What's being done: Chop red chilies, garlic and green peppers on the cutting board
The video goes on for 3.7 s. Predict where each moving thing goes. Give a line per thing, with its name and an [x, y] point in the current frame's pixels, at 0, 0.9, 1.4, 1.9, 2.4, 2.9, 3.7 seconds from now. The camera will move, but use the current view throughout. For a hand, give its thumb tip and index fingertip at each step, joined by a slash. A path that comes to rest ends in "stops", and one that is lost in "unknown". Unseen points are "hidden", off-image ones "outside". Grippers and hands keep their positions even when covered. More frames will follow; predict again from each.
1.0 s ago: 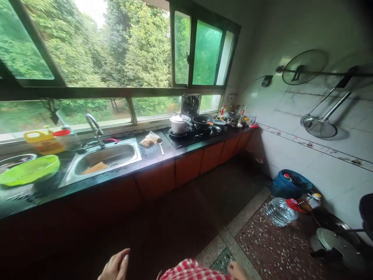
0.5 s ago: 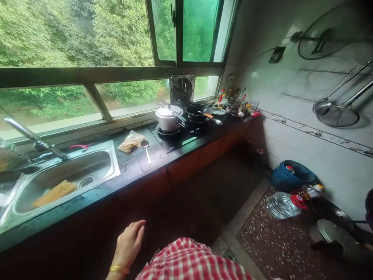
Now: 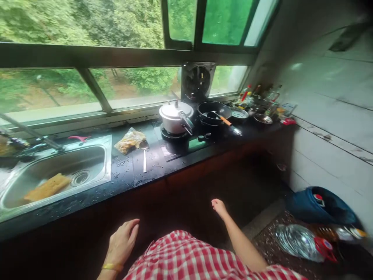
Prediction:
chrome gooseneck faucet: [32, 134] [32, 134] [21, 129] [15, 126] stops
small thin metal utensil: hidden hidden hidden hidden hidden [66, 163] [48, 166]
left hand: [136, 225]/[139, 221] [33, 170]/[34, 161] [34, 155]/[38, 152] unknown
right hand: [210, 202]/[209, 203] [73, 175]/[88, 164] [58, 160]/[77, 155] unknown

